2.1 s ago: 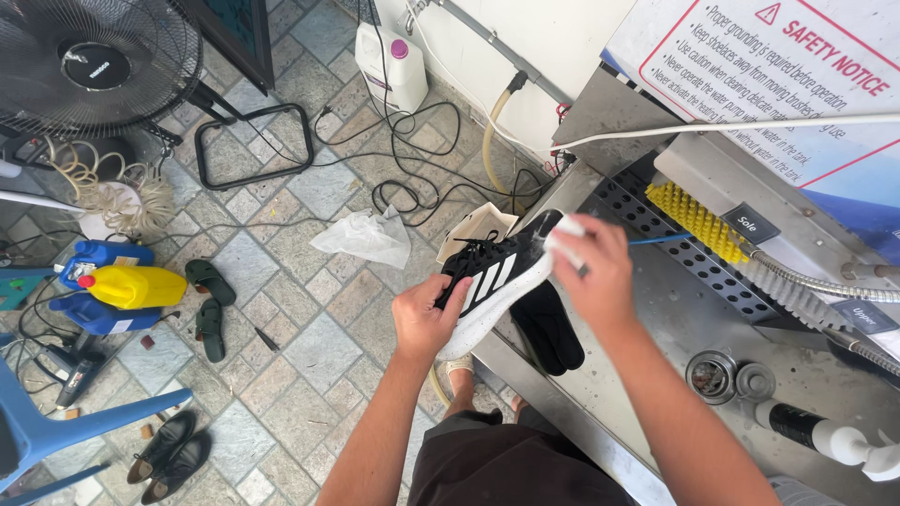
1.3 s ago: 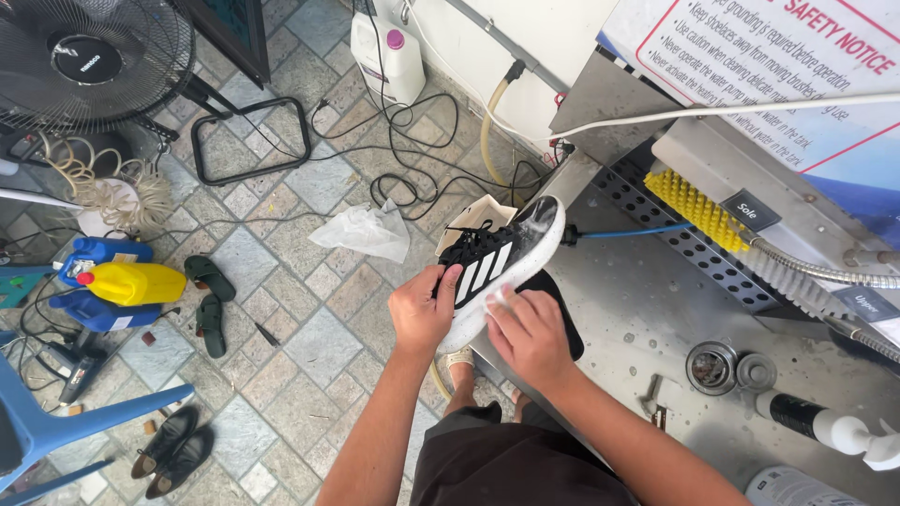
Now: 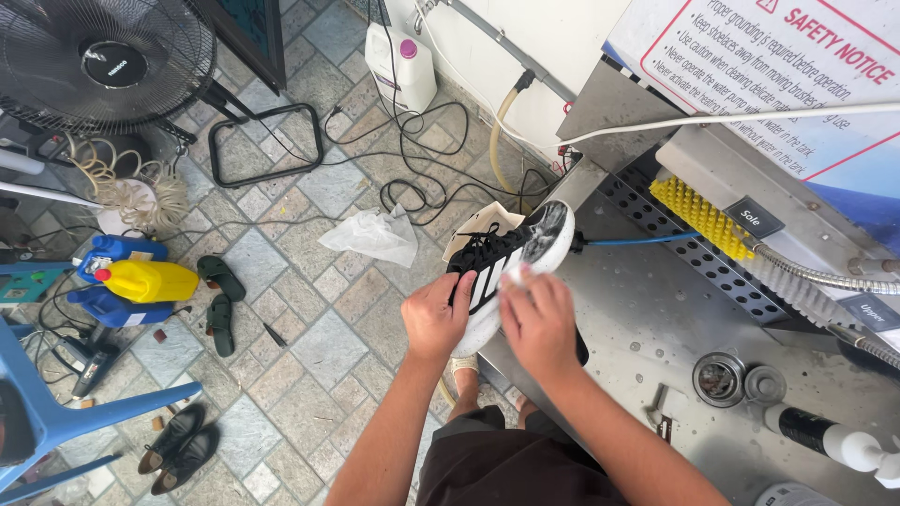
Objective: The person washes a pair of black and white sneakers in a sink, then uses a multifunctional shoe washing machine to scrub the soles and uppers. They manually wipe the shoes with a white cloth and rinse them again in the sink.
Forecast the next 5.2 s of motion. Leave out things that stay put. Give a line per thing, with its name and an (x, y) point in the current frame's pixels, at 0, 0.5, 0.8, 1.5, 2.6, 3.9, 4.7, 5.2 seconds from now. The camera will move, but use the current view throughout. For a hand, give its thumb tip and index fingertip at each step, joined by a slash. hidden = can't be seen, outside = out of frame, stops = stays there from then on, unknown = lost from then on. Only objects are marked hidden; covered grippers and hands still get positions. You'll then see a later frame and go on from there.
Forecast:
black and white striped sneaker: (503, 271) (504, 265) (500, 268) (503, 262) (504, 260) (508, 258) (521, 257) (620, 287)
white wiping cloth: (517, 275) (504, 285) (522, 271) (512, 283) (546, 236) (490, 320) (535, 291) (654, 357)
left hand: (471, 272)/(459, 286) (467, 269)/(460, 275) (468, 272)/(461, 277) (468, 266)/(460, 272) (473, 266)/(466, 275) (469, 262)/(462, 274) (511, 294)/(496, 309) (645, 304)/(605, 322)
right hand: (501, 298)/(502, 277) (494, 309)/(494, 293) (508, 304)/(505, 284) (506, 311)/(503, 295) (541, 260)/(543, 248) (484, 347)/(476, 327) (535, 315)/(529, 298) (638, 372)/(646, 357)

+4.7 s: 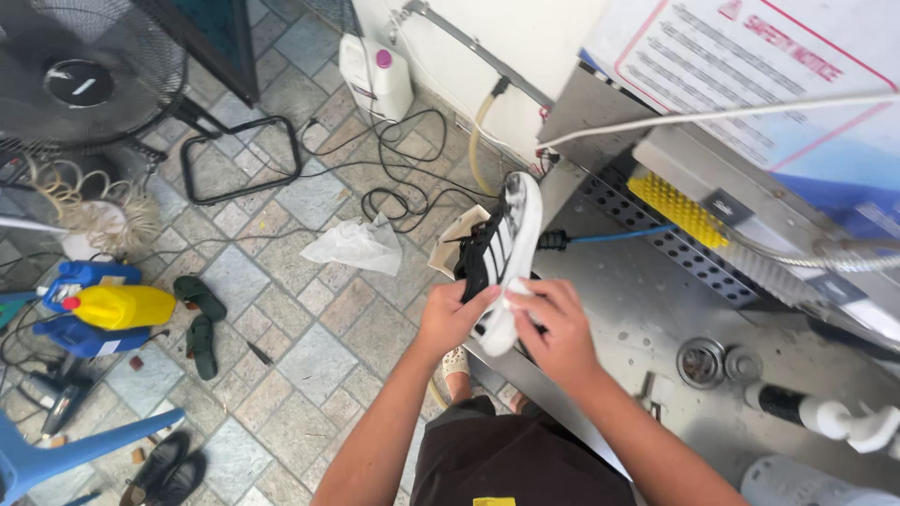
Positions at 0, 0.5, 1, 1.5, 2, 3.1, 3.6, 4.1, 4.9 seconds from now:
black and white striped sneaker: (502, 260) (598, 283) (642, 328) (638, 315) (619, 312) (603, 321) (609, 323) (592, 295) (603, 322)
white wiping cloth: (516, 290) (634, 347) (720, 389) (751, 372) (666, 364) (643, 361) (649, 361) (638, 339) (649, 358)
left hand: (494, 296)/(481, 312) (622, 297)/(587, 318) (662, 311)/(642, 338) (641, 330)/(629, 340) (634, 307)/(613, 338) (625, 307)/(603, 337) (624, 308)/(608, 339) (621, 289)/(598, 315) (623, 298)/(611, 328)
right hand: (518, 313)/(510, 297) (619, 363)/(625, 348) (708, 410)/(716, 404) (738, 392)/(755, 376) (663, 376)/(664, 361) (640, 377)/(640, 368) (647, 347)/(654, 337) (635, 346)/(640, 333) (644, 368)/(646, 354)

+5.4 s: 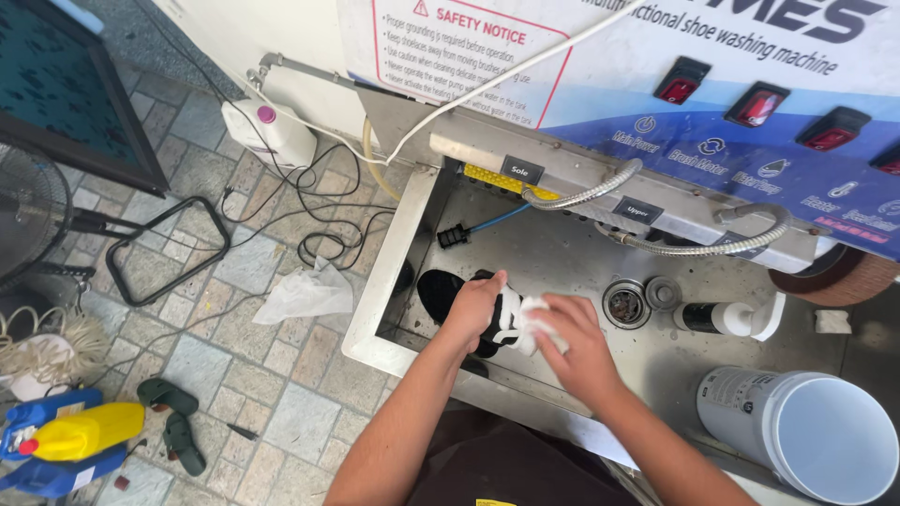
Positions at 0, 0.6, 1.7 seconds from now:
black and white striped sneaker: (501, 315) (497, 294) (514, 307)
white wiping cloth: (533, 323) (538, 302) (552, 286)
right hand: (536, 333)/(532, 314) (549, 308)/(541, 290) (542, 321)/(553, 271)

